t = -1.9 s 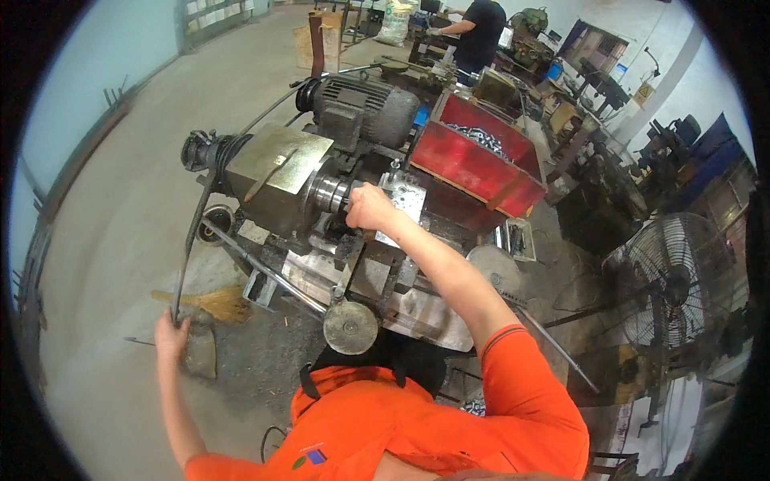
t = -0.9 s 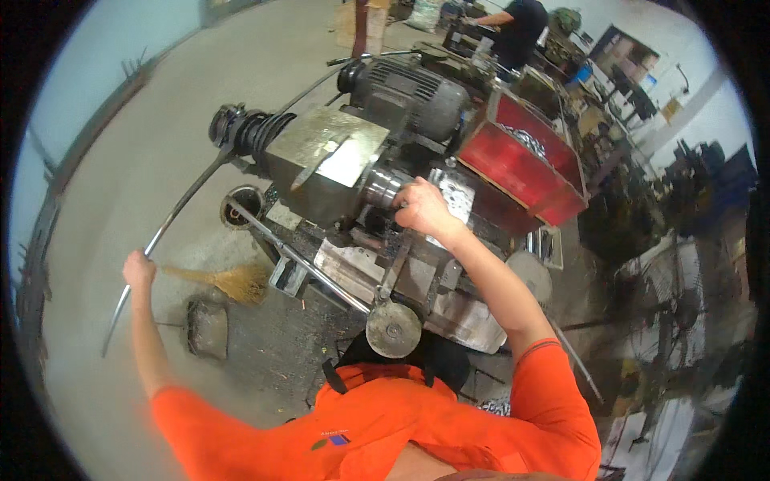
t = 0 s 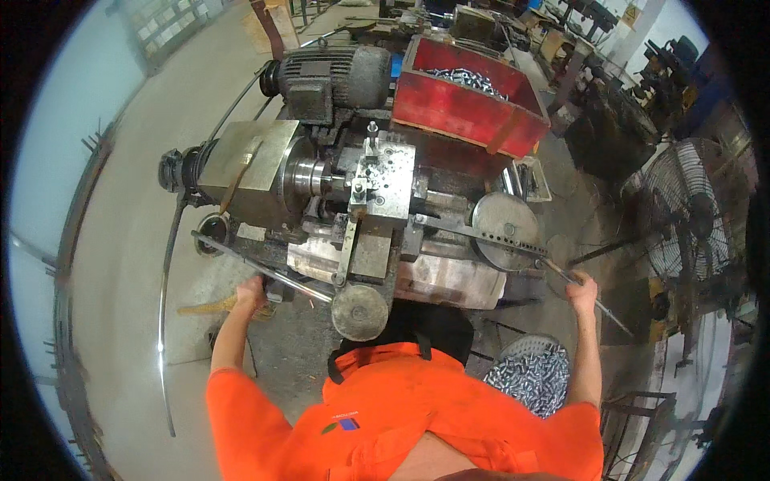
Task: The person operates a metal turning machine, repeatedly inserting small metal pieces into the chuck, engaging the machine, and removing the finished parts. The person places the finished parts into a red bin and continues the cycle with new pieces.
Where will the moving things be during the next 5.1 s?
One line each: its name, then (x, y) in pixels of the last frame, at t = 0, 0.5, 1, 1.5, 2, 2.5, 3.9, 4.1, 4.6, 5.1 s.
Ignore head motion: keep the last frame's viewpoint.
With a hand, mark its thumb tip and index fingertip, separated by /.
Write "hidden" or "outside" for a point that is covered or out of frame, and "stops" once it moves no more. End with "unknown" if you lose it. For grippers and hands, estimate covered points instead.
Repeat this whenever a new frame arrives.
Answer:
long curved steel clamping lever: (164, 295) (164, 295) (164, 295) (164, 295) (164, 295) (164, 295) (190, 288) (191, 294) (183, 263) (187, 267)
steel feed lever on large disc: (590, 296) (558, 311) (514, 332) (556, 314) (596, 305) stops
small shiny metal piece: (338, 182) (338, 182) (338, 182) (338, 182) (338, 182) (338, 182) hidden (376, 131) hidden hidden
left hand: (261, 288)/(259, 281) (231, 250)/(231, 254) (237, 241)/(237, 246) (237, 241)/(236, 249) (252, 277)/(244, 275) (271, 290)/(260, 285) (200, 326)/(192, 334) (203, 327)/(198, 328) (185, 284)/(189, 283) (193, 281)/(194, 282)
right hand: (573, 288)/(576, 274) (563, 346)/(572, 342) (506, 377)/(505, 372) (560, 344)/(568, 338) (536, 317)/(556, 295) (526, 314)/(531, 296) (334, 198)/(334, 189) (381, 164)/(385, 154) (471, 294)/(476, 270) (542, 353)/(550, 351)

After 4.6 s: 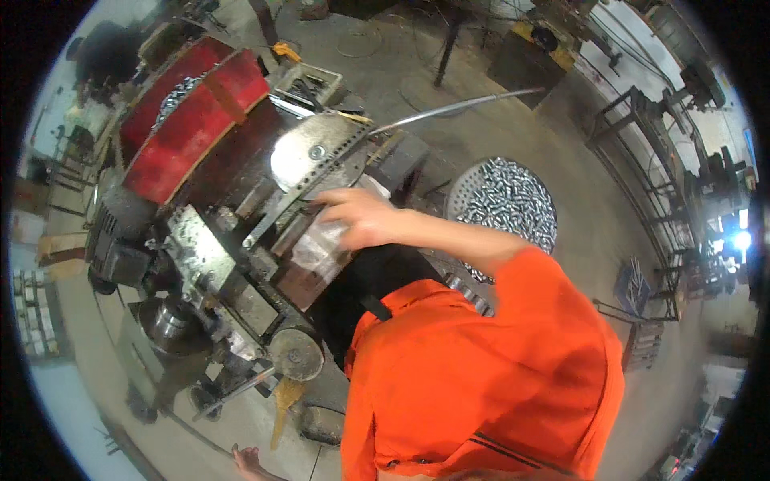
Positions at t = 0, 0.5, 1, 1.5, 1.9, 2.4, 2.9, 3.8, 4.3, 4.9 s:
long curved steel clamping lever: (207, 441) (212, 438) (218, 446) outside outside outside (240, 459) (230, 468) stops
steel feed lever on large disc: (463, 105) (463, 105) (463, 105) (463, 105) (463, 105) (463, 105) (463, 105) (463, 105) (469, 109) (436, 203)
small shiny metal piece: hidden hidden hidden (276, 278) (265, 321) (186, 294) (185, 286) stops
left hand: (228, 446)/(230, 441) (228, 438)/(231, 436) (236, 443)/(233, 443) (266, 293)/(265, 293) (267, 322)/(275, 321) (201, 397)/(198, 390) (270, 458)/(270, 465) (230, 439)/(223, 441) (254, 384)/(247, 383) (208, 389)/(210, 386)
right hand: (348, 238)/(329, 218) (488, 182)/(492, 173) (480, 180)/(484, 172) (319, 294)/(284, 288) (300, 324)/(277, 329) (210, 295)/(194, 293) (199, 285)/(193, 284) (209, 270)/(191, 269) (443, 117)/(432, 101) (471, 238)/(461, 233)

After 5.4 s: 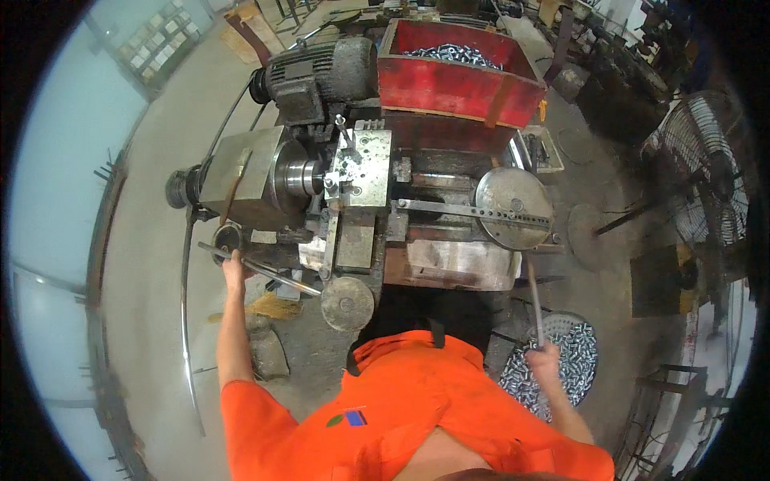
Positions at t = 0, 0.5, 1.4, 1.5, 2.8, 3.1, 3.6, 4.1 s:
long curved steel clamping lever: (184, 307) (184, 307) (184, 307) (184, 307) (203, 300) (205, 286) (187, 271) (187, 275)
steel feed lever on large disc: (537, 310) (611, 269) stops
small shiny metal piece: (324, 177) (324, 177) (324, 177) (324, 177) (305, 179) (383, 61) hidden hidden
left hand: (236, 248)/(241, 252) (231, 252)/(246, 256) (294, 289)/(289, 286) (284, 292)/(281, 290) (213, 327)/(206, 332) (218, 316)/(212, 317) (202, 297)/(200, 287) (198, 292)/(198, 289)
right hand: (534, 352)/(534, 343) (595, 275)/(616, 254) (466, 219)/(461, 192) (440, 213)/(433, 187) (316, 194)/(317, 186) (382, 98)/(381, 75) (597, 268)/(601, 257) (550, 341)/(556, 339)

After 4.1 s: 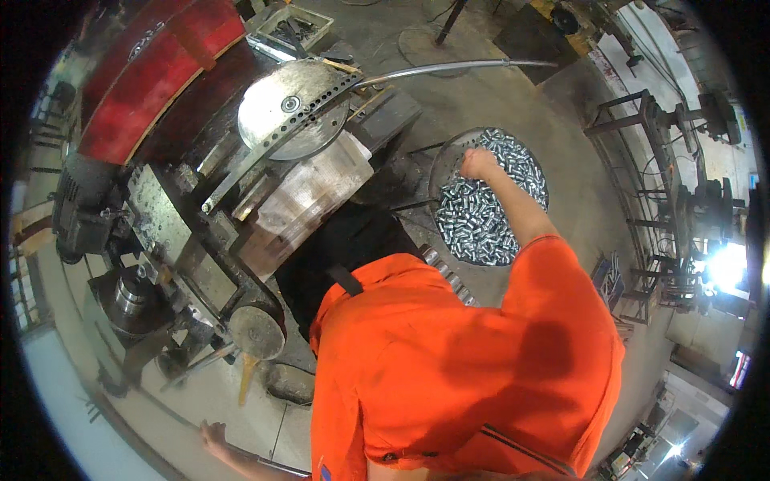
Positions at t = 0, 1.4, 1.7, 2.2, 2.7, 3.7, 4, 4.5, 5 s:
long curved steel clamping lever: (186, 422) (220, 466) (220, 466) (220, 466) (220, 466) (191, 438) (209, 443) stops
steel feed lever on large disc: (463, 65) (463, 65) (463, 65) (463, 65) (463, 65) (463, 65) (463, 65) (468, 65) (421, 163)
steel tool block carriage: (158, 213) (158, 213) (158, 213) (158, 213) (158, 213) (158, 213) (158, 213) (158, 213) (151, 230)
small shiny metal piece: hidden (208, 308) (189, 322) (162, 354) (146, 264) (139, 270) (138, 278) stops
left hand: (204, 422)/(202, 419) (214, 292)/(232, 293) (196, 312)/(210, 307) (168, 355)/(174, 348) (226, 451)/(220, 454) (217, 453)/(215, 455) (232, 352)/(225, 355) (217, 364)/(213, 365) (179, 366)/(182, 363)
right hand: (465, 166)/(469, 160) (257, 315)/(230, 319) (233, 320)/(207, 323) (185, 342)/(172, 345) (158, 261)/(154, 259) (162, 270)/(150, 267) (224, 179)/(198, 171) (473, 79)/(467, 62) (457, 197)/(451, 190)

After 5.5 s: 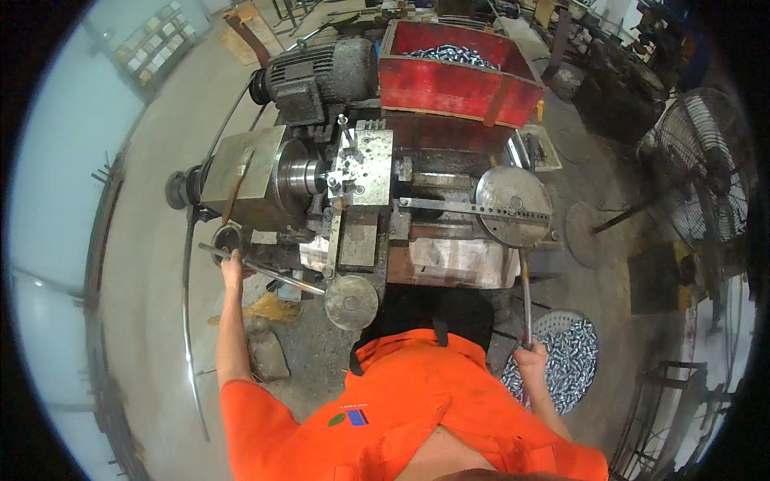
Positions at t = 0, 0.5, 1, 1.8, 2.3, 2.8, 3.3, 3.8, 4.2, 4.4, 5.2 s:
long curved steel clamping lever: (185, 307) (185, 307) (185, 307) (185, 307) (189, 305) (183, 303) (177, 302) (208, 296) (199, 277) (187, 284) (188, 284)
steel feed lever on large disc: (527, 307) (606, 265) (605, 275) stops
left hand: (235, 251)/(237, 256) (235, 252)/(242, 255) (286, 283)/(278, 286) (257, 292)/(250, 287) (196, 332)/(193, 332) (185, 329)/(186, 333) (178, 329)/(176, 331) (222, 341)/(214, 342) (212, 297)/(213, 298) (200, 305)/(198, 303) (198, 301)/(195, 301)
right hand: (522, 351)/(524, 340) (590, 266)/(608, 245) (525, 310)/(530, 294) (444, 202)/(423, 182) (355, 166)/(344, 153) (327, 176)/(333, 171) (327, 190)/(325, 185) (336, 177)/(342, 167) (454, 96)/(443, 64) (551, 223)/(544, 207) (539, 336)/(543, 332)

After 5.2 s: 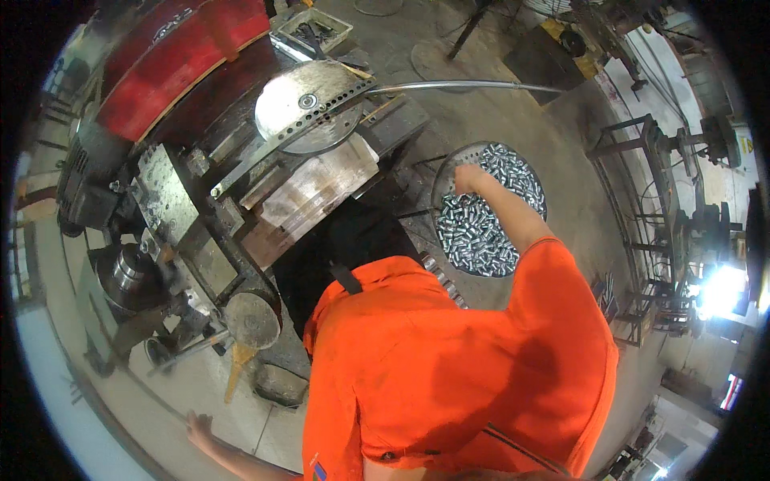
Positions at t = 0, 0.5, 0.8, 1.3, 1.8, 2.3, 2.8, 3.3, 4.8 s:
long curved steel clamping lever: (172, 409) (204, 439) (204, 439) (204, 439) (204, 439) (196, 418) (180, 427) (195, 431) (195, 431)
steel feed lever on large disc: (469, 84) (469, 84) (469, 84) (469, 84) (469, 84) (469, 84) (469, 84) (469, 84) (455, 112)
steel tool block carriage: (166, 195) (166, 195) (166, 195) (166, 195) (166, 195) (166, 195) (166, 195) (166, 195) (184, 184)
small shiny metal piece: hidden (317, 200) (237, 259) (220, 275) (156, 229) (155, 229) (153, 231) (156, 237) (156, 237)
left hand: (191, 411)/(191, 411) (194, 333)/(196, 319) (211, 285)/(250, 284) (212, 297)/(218, 301) (215, 437)/(209, 438) (236, 432)/(235, 436) (207, 450)/(202, 451) (229, 338)/(222, 337) (223, 343)/(216, 348)
right hand: (460, 187)/(462, 179) (374, 220)/(327, 216) (279, 292)/(235, 291) (246, 303)/(224, 299) (163, 239)/(159, 237) (160, 246)/(157, 242) (163, 248)/(156, 244) (347, 120)/(327, 103) (481, 128)/(483, 106)

